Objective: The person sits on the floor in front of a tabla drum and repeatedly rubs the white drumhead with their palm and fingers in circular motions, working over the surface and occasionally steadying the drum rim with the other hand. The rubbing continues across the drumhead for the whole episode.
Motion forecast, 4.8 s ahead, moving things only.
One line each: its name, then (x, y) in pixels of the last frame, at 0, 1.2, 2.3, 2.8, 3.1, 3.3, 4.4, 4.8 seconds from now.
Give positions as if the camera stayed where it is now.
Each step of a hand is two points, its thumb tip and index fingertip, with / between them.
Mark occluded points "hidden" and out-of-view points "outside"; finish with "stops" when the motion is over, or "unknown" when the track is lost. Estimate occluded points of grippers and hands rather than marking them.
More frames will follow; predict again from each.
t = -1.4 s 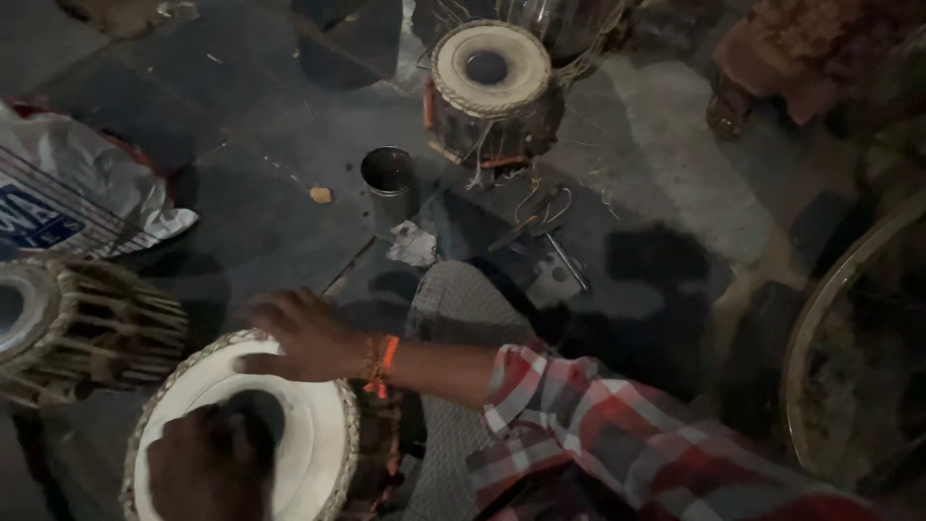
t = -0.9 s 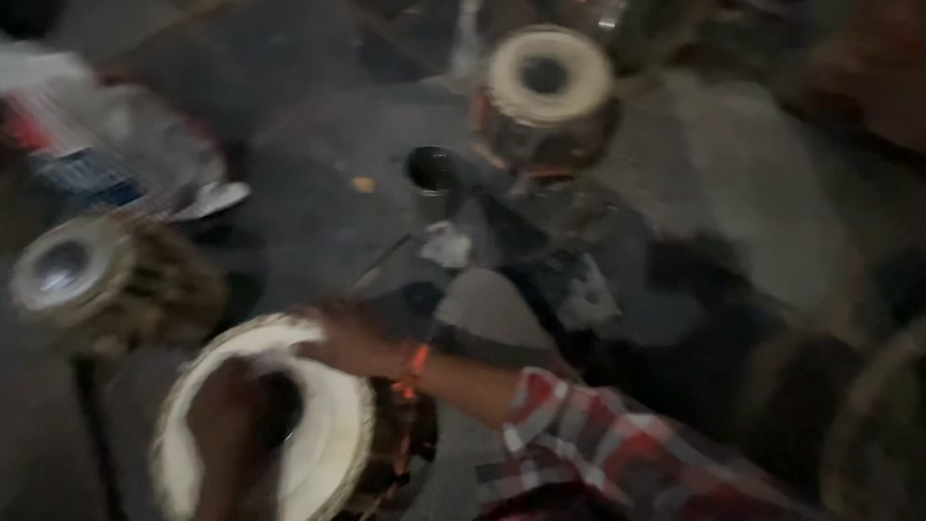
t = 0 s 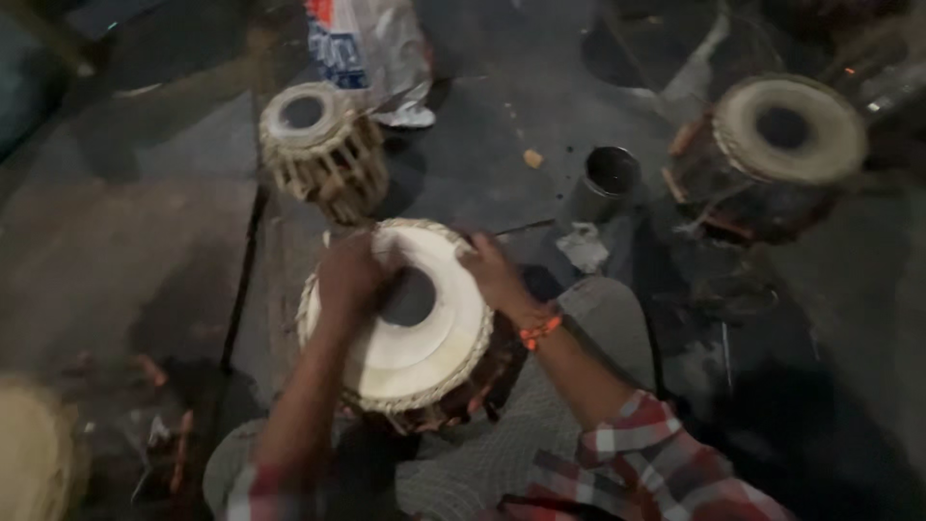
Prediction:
small pale rubbing pad: (388, 249) (436, 266) (473, 296) (376, 236) (419, 255) (440, 264) (476, 318) (459, 283)
left hand: (425, 283)/(413, 283) (432, 269)/(416, 265) (402, 247)/(386, 243) (412, 252)/(393, 247) (412, 250)/(393, 243) (424, 262)/(407, 252) (432, 271)/(416, 254) (419, 261)/(403, 245)

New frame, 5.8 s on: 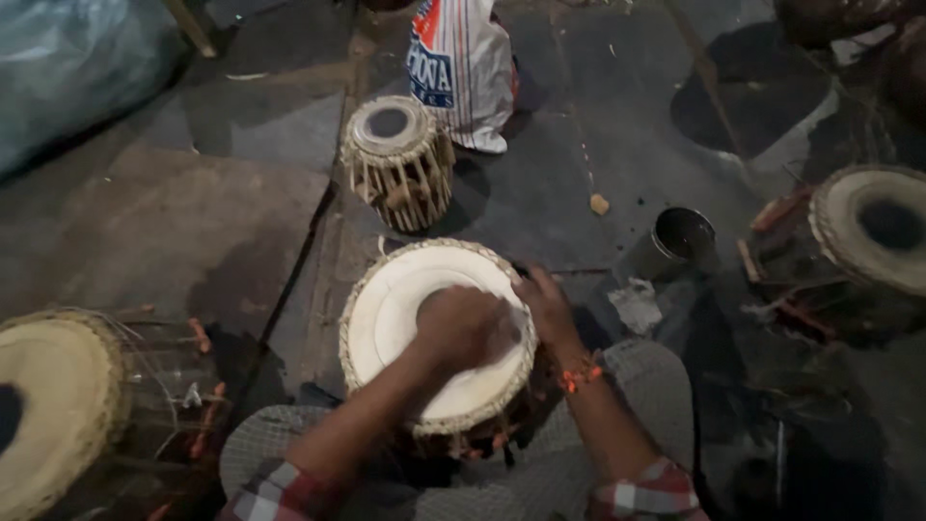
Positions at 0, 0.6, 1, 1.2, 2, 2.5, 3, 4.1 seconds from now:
small pale rubbing pad: (509, 326) (481, 285) (502, 299) (487, 291) (429, 257) (504, 309) (426, 243) (467, 252)
left hand: (447, 264)/(432, 250) (465, 281)/(452, 264) (487, 292)/(472, 269) (469, 279)/(456, 272) (455, 269)/(439, 271) (445, 259)/(434, 247) (465, 265)/(446, 247) (484, 260)/(471, 240)
right hand: (516, 281)/(507, 266) (517, 280)/(508, 263) (516, 276)/(508, 262) (593, 259)/(592, 240) (524, 306)/(526, 275) (531, 306)/(525, 274) (524, 287)/(516, 266) (522, 291)/(517, 264)

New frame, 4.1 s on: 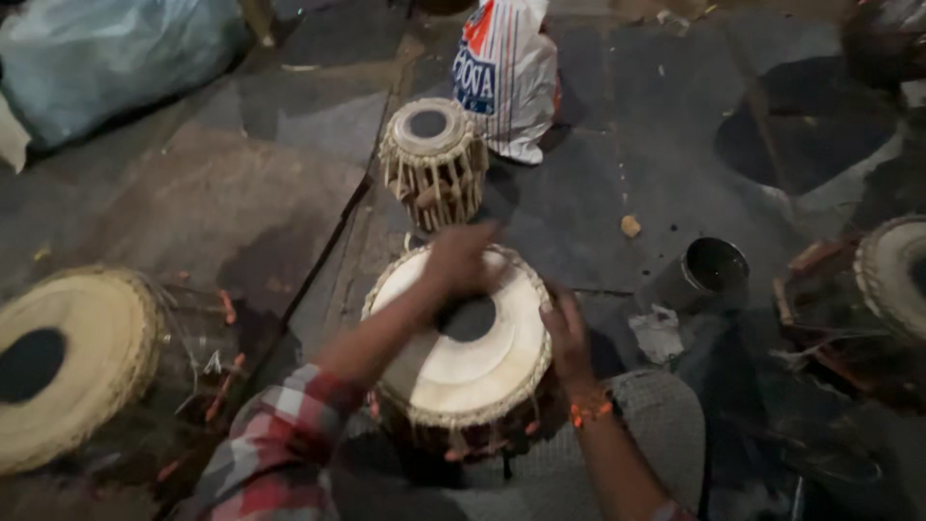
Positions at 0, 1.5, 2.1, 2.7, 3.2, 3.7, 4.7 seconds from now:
large tabla drum with white head: (459, 334) (482, 333) stops
small pale rubbing pad: (493, 260) (547, 350) (506, 310) (467, 273) hidden hidden (543, 362)
left hand: (509, 270)/(499, 249) (524, 318)/(509, 306) (481, 288)/(466, 282) (488, 296)/(475, 277) unknown
right hand: (544, 306)/(542, 279) (537, 265)/(525, 253) stops

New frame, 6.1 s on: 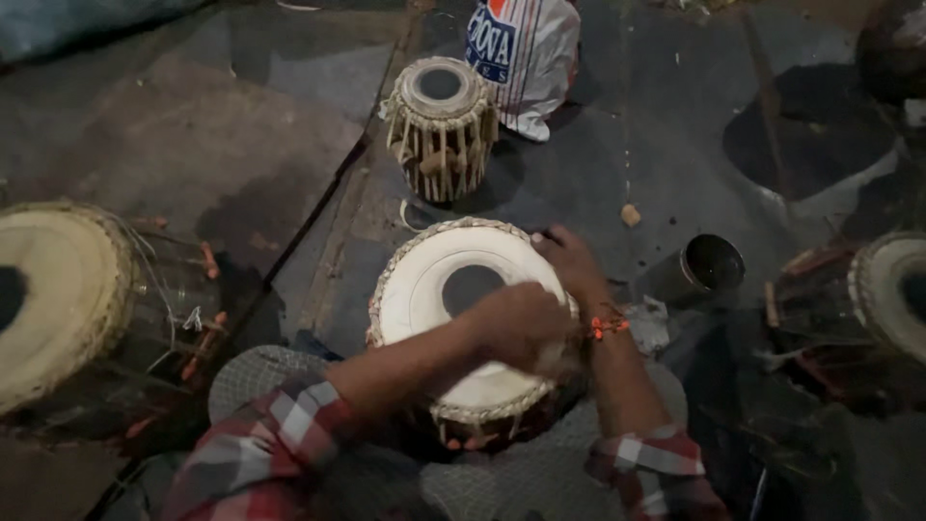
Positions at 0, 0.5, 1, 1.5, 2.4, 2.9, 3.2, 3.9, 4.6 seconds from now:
small pale rubbing pad: hidden (504, 237) (528, 257) (550, 311) (560, 327) (567, 338) (555, 327) (526, 300) (493, 245)
left hand: (527, 270)/(526, 248) (534, 254)/(519, 236) (537, 269)/(528, 247) (520, 246)/(507, 224) (541, 251)/(528, 227) (561, 306)/(563, 274) (558, 272)/(548, 254) (532, 296)/(513, 268) (505, 234)/(489, 204)
right hand: (539, 239)/(532, 239) (537, 230)/(536, 241) (537, 233)/(537, 243) (534, 235)/(533, 236) (541, 236)/(537, 239) (563, 238)/(551, 232) (542, 248)/(553, 236) (552, 237)/(554, 245) (506, 295)/(517, 264)

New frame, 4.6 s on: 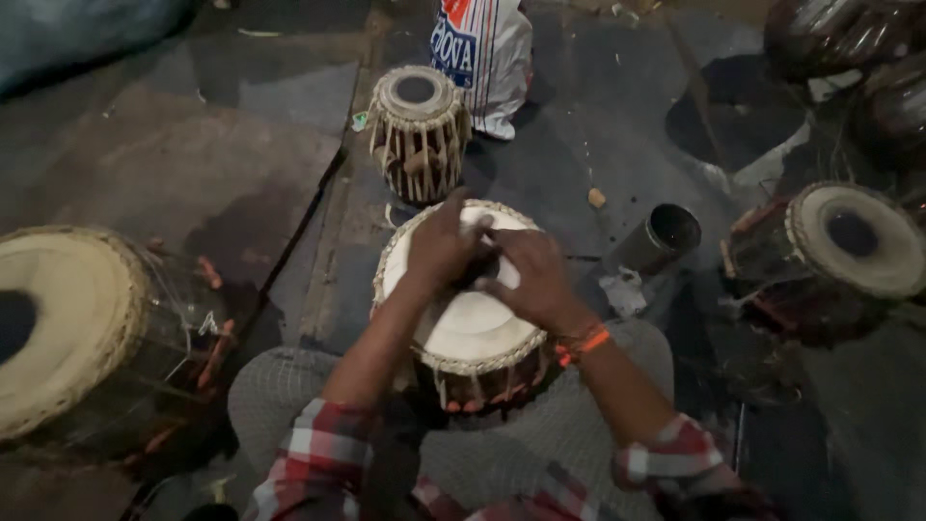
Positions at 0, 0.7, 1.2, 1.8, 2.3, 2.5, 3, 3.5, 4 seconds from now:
large tabla drum with white head: (463, 287) (479, 296) (479, 311) stops
small pale rubbing pad: (477, 232) (443, 265) hidden hidden hidden (451, 357) (454, 344) (456, 333) (458, 323)
left hand: (487, 220)/(470, 195) (446, 231)/(431, 218) (451, 244)/(456, 224) (450, 240)/(456, 223) stops
right hand: (495, 275)/(502, 246) (456, 265)/(468, 255) (447, 266)/(460, 256) (437, 324)/(448, 309) (458, 279)/(471, 267) (452, 310)/(463, 295) (473, 277)/(492, 268) (449, 294)/(471, 280) (465, 275)/(484, 263)

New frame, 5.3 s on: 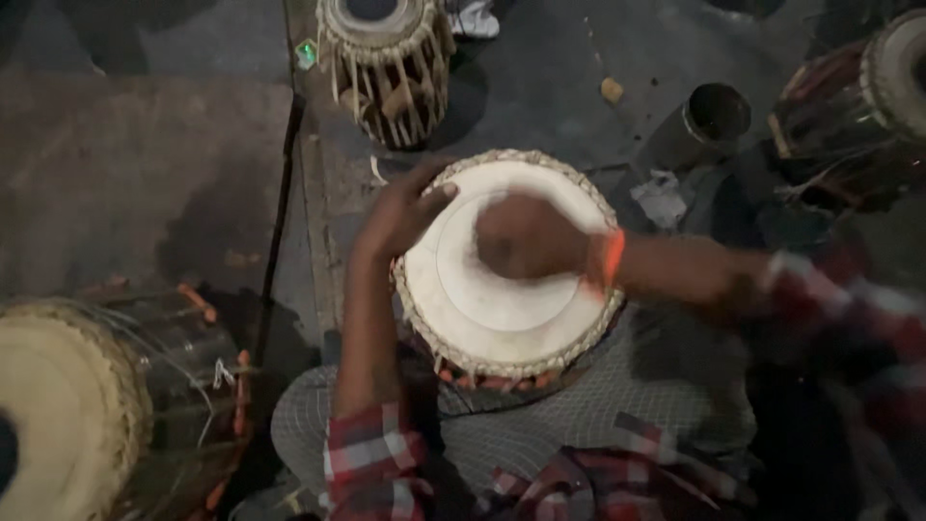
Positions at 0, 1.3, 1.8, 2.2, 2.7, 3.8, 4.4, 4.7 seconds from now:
large tabla drum with white head: (506, 263) (508, 264) (506, 262) (508, 260) (509, 260) (479, 249) (477, 249) (484, 242)
left hand: (454, 187)/(451, 160) (443, 185)/(446, 164) (435, 182)/(442, 166) (438, 180)/(442, 163) (437, 180)/(443, 166) (520, 213)/(493, 164) (526, 241)/(501, 185) (515, 245)/(487, 191)
right hand: (489, 225)/(507, 214) (444, 256)/(458, 237) (431, 251)/(445, 233) (470, 227)/(483, 212) (497, 284)/(514, 268) (523, 153)/(548, 161) (528, 156)/(540, 160) (530, 150)/(538, 159)

